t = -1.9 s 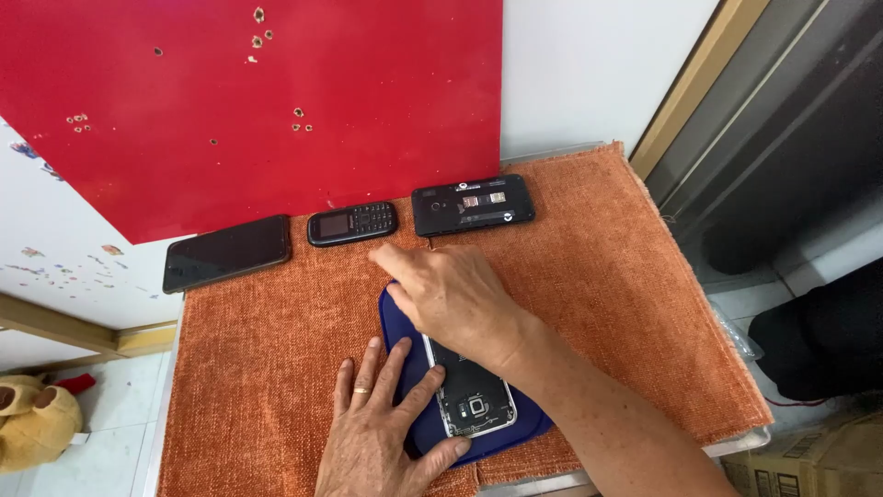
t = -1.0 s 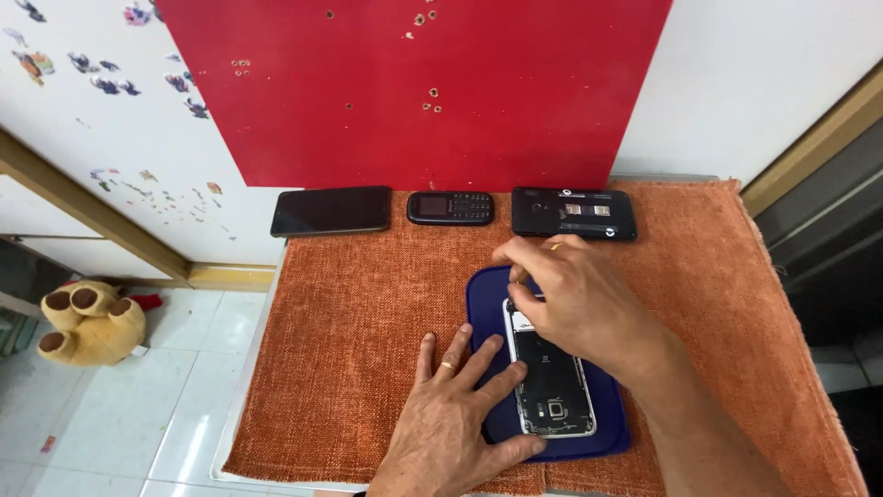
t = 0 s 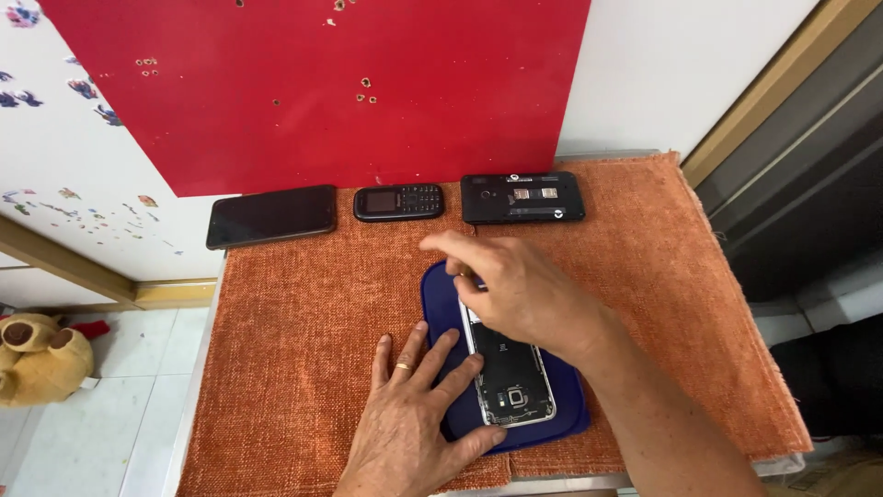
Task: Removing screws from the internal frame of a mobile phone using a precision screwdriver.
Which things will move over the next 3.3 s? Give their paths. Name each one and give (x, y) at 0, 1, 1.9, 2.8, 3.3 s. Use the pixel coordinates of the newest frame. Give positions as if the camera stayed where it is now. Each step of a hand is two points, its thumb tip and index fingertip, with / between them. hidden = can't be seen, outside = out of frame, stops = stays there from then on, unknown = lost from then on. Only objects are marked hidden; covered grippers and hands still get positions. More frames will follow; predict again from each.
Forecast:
black touchscreen smartphone: (272, 217) (272, 217) (279, 213) (317, 212) (317, 212)
left hand: (504, 432)/(479, 356) (504, 434)/(479, 359) (269, 235)/(231, 218) (463, 440)/(439, 353) (508, 459)/(477, 384)
right hand: (461, 281)/(420, 242) (459, 276)/(420, 246) (475, 275)/(452, 242) (460, 279)/(425, 245) (458, 271)/(438, 236)

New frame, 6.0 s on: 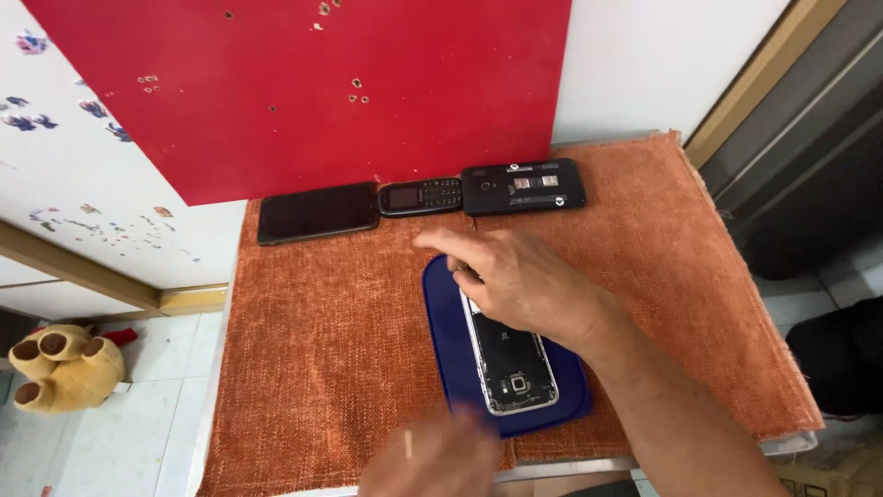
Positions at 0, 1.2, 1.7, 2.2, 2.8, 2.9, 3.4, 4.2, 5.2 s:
precision screwdriver: (462, 268) (475, 255) (470, 257) (472, 258) (458, 253) (463, 256) (462, 254) (467, 263) (477, 258)
left hand: (492, 445)/(487, 412) (472, 461)/(478, 380) (446, 264)/(433, 267) (438, 258)/(440, 259) (433, 264)/(439, 258) (435, 264)/(441, 259) (434, 262)/(443, 261) (433, 264)/(446, 257) (501, 424)/(506, 392)
right hand: (457, 271)/(416, 239) (463, 274)/(442, 232) (459, 270)/(429, 234) (460, 265)/(432, 235) (454, 257)/(421, 239) (449, 259)/(423, 236) (458, 264)/(420, 228) (464, 270)/(420, 231) (469, 266)/(438, 229)

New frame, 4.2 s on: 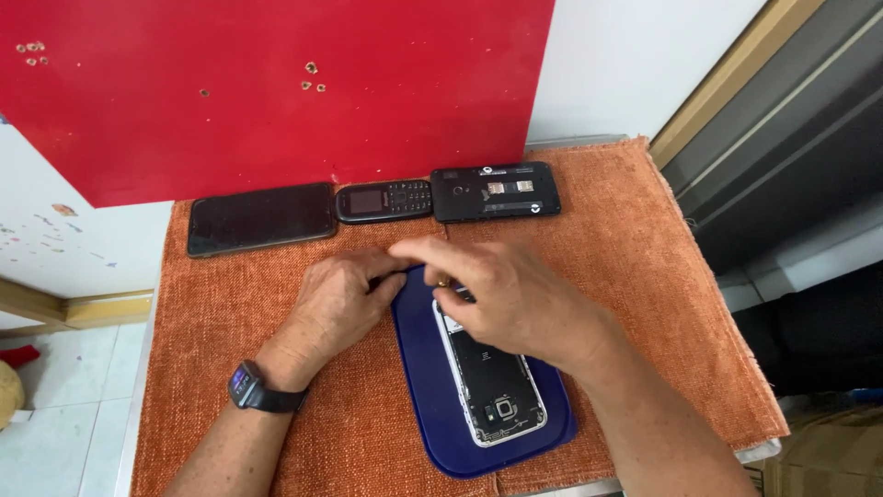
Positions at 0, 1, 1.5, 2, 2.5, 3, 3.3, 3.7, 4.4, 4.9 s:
left hand: (400, 275)/(414, 266) (479, 452)/(484, 416) unknown
right hand: (440, 288)/(389, 243) (445, 282)/(409, 240) (427, 268)/(408, 232) (444, 287)/(406, 246) (438, 274)/(412, 233) (447, 277)/(408, 253) (444, 265)/(430, 245) (442, 273)/(422, 240) (433, 270)/(421, 241) (443, 282)/(405, 232)

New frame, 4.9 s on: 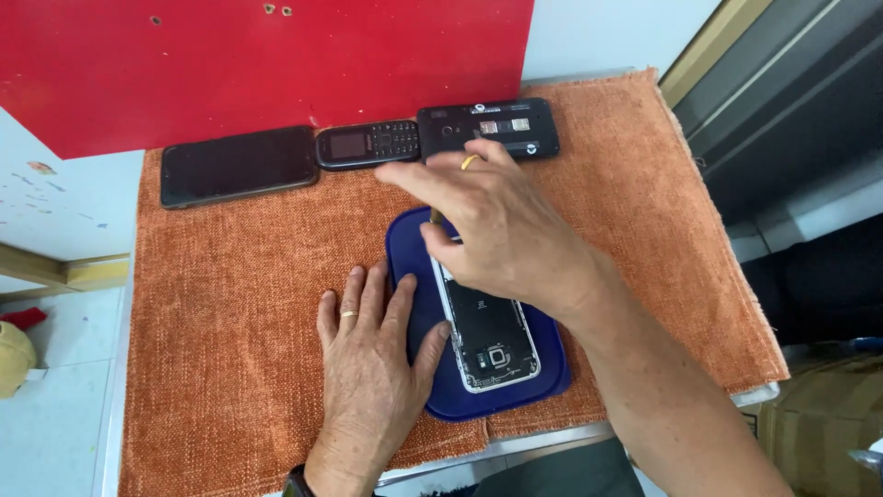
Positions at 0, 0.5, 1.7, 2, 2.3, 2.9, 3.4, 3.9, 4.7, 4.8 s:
precision screwdriver: (436, 217) (436, 220) (555, 121) (474, 182) (447, 200) (439, 205) (437, 209) (437, 215) hidden hidden
white-framed phone with back removed: (484, 318) (484, 318) (468, 294) (475, 316) (478, 310) (486, 313) stops
left hand: (446, 326)/(409, 275) (447, 325)/(409, 274) (496, 312)/(455, 232) (515, 387)/(478, 328) (515, 375)/(481, 356) (499, 386)/(489, 375) (498, 387)/(489, 374) (500, 386)/(491, 379) (510, 386)/(464, 315) (528, 397)/(464, 310)
right hand: (427, 225)/(381, 169) (408, 213)/(391, 186) (510, 90)/(552, 6) (462, 167)/(429, 114) (418, 194)/(396, 139) (412, 197)/(393, 149) (413, 196)/(388, 157) (412, 204)/(396, 173) (419, 207)/(425, 196) (410, 200)/(409, 179)

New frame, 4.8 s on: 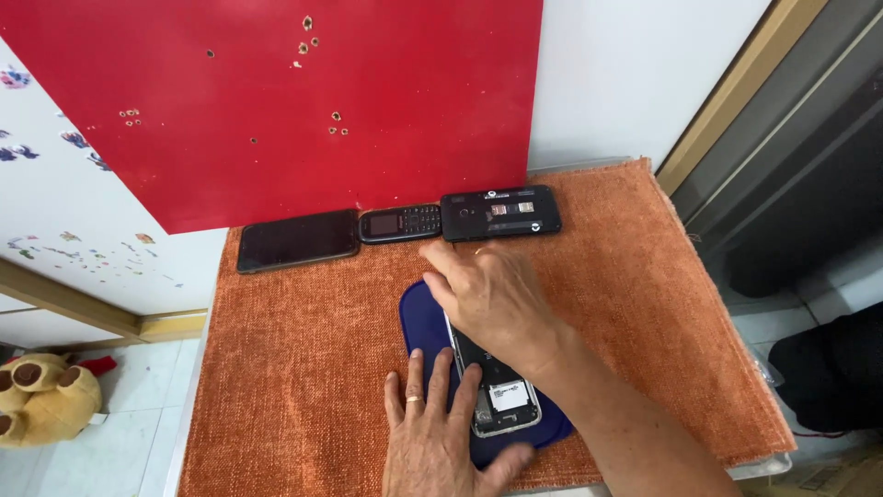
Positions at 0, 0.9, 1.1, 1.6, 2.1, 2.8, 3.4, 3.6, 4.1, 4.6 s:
right hand: (428, 270)/(427, 254) (453, 279)/(422, 242) (443, 273)/(416, 253) (444, 292)/(402, 258) (431, 279)/(421, 246) (435, 283)/(405, 254) (426, 291)/(411, 251) (445, 282)/(411, 249) (448, 287)/(411, 248) (431, 284)/(408, 253)

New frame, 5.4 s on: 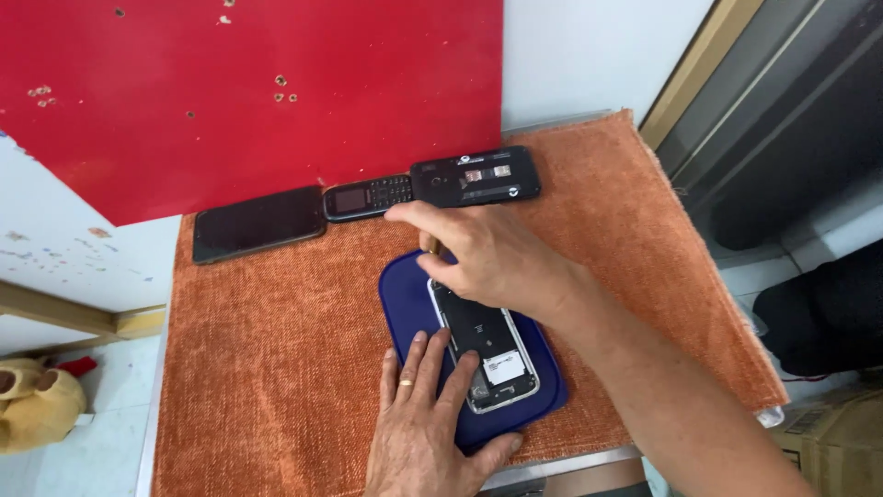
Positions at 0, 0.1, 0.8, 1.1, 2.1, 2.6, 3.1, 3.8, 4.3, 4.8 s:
right hand: (425, 261)/(389, 218) (423, 265)/(384, 229) (425, 253)/(399, 215) (436, 260)/(377, 228) (411, 242)/(407, 215) (412, 234)/(404, 220) (410, 250)/(382, 217) (417, 249)/(388, 218) (420, 267)/(373, 233) (401, 254)/(389, 229)

